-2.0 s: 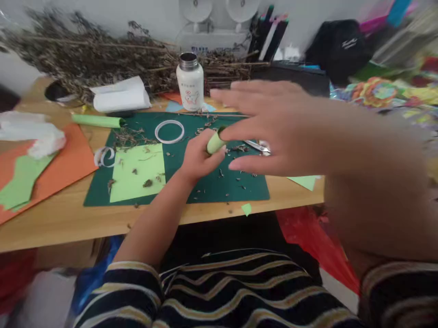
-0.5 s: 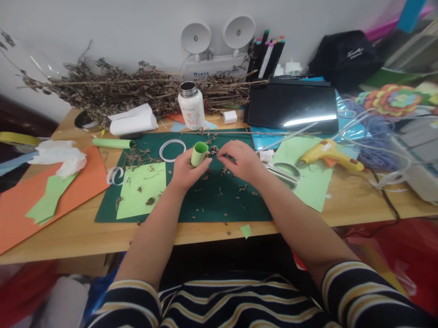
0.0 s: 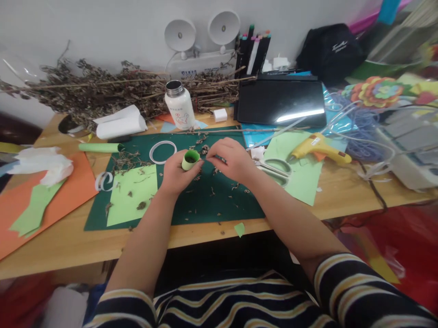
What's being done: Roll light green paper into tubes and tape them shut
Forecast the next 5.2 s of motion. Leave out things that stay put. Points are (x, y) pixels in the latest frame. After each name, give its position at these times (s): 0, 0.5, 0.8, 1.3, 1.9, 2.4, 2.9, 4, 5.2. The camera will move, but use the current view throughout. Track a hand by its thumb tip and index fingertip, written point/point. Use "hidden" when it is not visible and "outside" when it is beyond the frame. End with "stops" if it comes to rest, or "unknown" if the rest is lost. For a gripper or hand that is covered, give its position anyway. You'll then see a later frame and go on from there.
light green paper tube: (190, 160) (193, 158) (179, 150) (151, 155) (206, 180) (200, 211) (181, 174) (185, 174) (180, 178)
left hand: (201, 163)/(198, 165) (202, 164)/(200, 168) (193, 157)/(192, 162) (159, 144)/(166, 150) (209, 188)/(210, 180) (208, 215)/(208, 202) (197, 198)/(190, 197) (203, 176)/(199, 175) (171, 164)/(193, 153)
right hand: (208, 158)/(206, 162) (213, 154)/(212, 159) (236, 135)/(235, 138) (154, 140)/(165, 145) (147, 135)/(141, 129) (148, 193)/(142, 183) (135, 186)/(144, 188) (166, 189)/(180, 183) (180, 159)/(168, 138)

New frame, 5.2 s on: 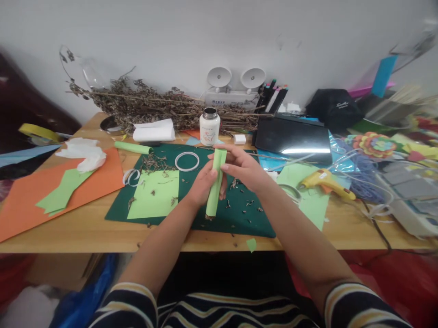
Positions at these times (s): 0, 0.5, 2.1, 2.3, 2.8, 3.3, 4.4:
light green paper tube: (216, 182) (217, 175) (200, 167) (198, 165) (199, 165) (197, 165) (195, 167)
clump of dried leaf bits: hidden (212, 209) (205, 175) (201, 167) (203, 167) (201, 167) hidden
left hand: (217, 168)/(227, 164) (212, 153)/(225, 167) (190, 155)/(202, 157) (189, 153)/(202, 154) unknown
right hand: (220, 166)/(212, 149) (225, 165)/(225, 145) (211, 183)/(205, 168) (210, 182)/(209, 172) (212, 182)/(206, 172) (210, 185)/(204, 173) (211, 181)/(208, 185)

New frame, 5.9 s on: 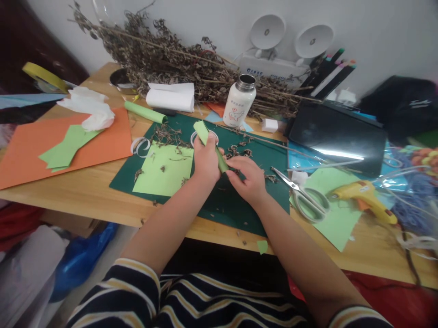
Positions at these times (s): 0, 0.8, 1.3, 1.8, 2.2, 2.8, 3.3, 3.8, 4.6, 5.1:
light green paper tube: (211, 148) (214, 146) (213, 146) (215, 142) (223, 138) (237, 141) (240, 154) (226, 137) (225, 132) (224, 138)
clump of dried leaf bits: hidden hidden hidden (216, 143) (222, 149) (232, 137) (233, 183) (228, 180) (235, 197) (235, 197)
left hand: (211, 131)/(211, 138) (219, 134)/(213, 137) (209, 131)/(215, 138) (216, 125)/(212, 133) (223, 127)/(226, 138) (229, 136)/(232, 140) (241, 144)/(240, 141) (220, 132)/(221, 134) (221, 128)/(216, 129) (227, 131)/(221, 133)
right hand: (228, 171)/(224, 166) (228, 171)/(224, 166) (231, 166)/(228, 166) (229, 169)/(229, 156) (229, 168)/(232, 144) (250, 158)/(242, 137) (248, 140)/(248, 123) (231, 159)/(229, 150) (231, 152)/(228, 148) (233, 154)/(228, 143)

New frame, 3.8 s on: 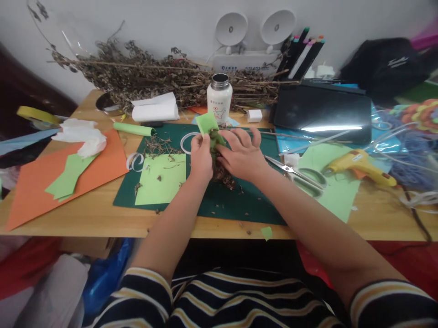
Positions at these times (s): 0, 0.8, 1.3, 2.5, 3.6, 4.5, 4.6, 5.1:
light green paper tube: (211, 137) (209, 132) (209, 139) (201, 139) (226, 148) (251, 155) (250, 155) (248, 176)
clump of dried leaf bits: (223, 177) (236, 206) stops
left hand: (205, 134)/(206, 135) (204, 130)/(200, 131) (210, 132)/(205, 134) (202, 129)/(196, 133) (226, 138)/(221, 131) (249, 166)/(246, 132) (248, 168)/(244, 134) (244, 159)/(249, 142)
right hand: (220, 157)/(217, 148) (219, 150)/(216, 147) (220, 152)/(214, 142) (231, 152)/(230, 157) (234, 158)/(233, 151) (266, 144)/(268, 144) (266, 145)/(267, 143) (256, 152)/(256, 151)

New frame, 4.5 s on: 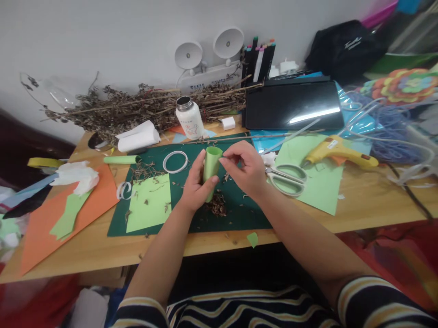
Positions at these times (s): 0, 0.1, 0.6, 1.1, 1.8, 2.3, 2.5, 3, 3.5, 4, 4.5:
light green paper tube: (211, 171) (211, 171) (208, 193) (206, 217) (235, 296) outside outside outside outside (234, 302) (240, 301)
left hand: (216, 180)/(202, 152) (215, 181)/(202, 153) (203, 178)/(205, 160) (183, 183)/(186, 183) (191, 247)/(204, 253) (193, 289)/(208, 288) (195, 293)/(211, 292) (204, 306)/(215, 305) (213, 289)/(224, 292) (211, 274)/(219, 274) (213, 274)/(219, 272)
right hand: (222, 158)/(222, 159) (221, 160)/(220, 158) (212, 168)/(211, 168) (200, 182)/(194, 182) (209, 249)/(204, 249) (218, 294)/(208, 289) (219, 299)/(210, 294) (219, 317)/(222, 302) (232, 298)/(227, 288) (223, 271)/(227, 276) (226, 274)/(221, 270)

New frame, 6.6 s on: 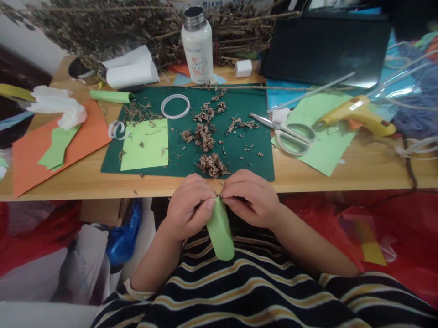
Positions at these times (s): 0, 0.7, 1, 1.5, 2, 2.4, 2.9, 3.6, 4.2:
light green paper tube: (220, 229) (221, 228) (227, 228) (233, 225) (235, 219) (231, 221) (234, 223) (233, 223) (237, 224)
left hand: (213, 200)/(217, 206) (214, 201)/(218, 206) (219, 202)/(224, 207) (215, 199)/(223, 201) (216, 198)/(224, 201) (218, 200)/(225, 205) (220, 200)/(228, 205) (218, 200)/(226, 205) (222, 202)/(230, 208)
right hand: (224, 199)/(222, 200) (225, 197)/(223, 200) (230, 196)/(227, 198) (233, 192)/(230, 199) (231, 196)/(226, 194) (234, 199)/(229, 201) (236, 200)/(229, 201) (233, 201)/(227, 202) (238, 203)/(232, 204)

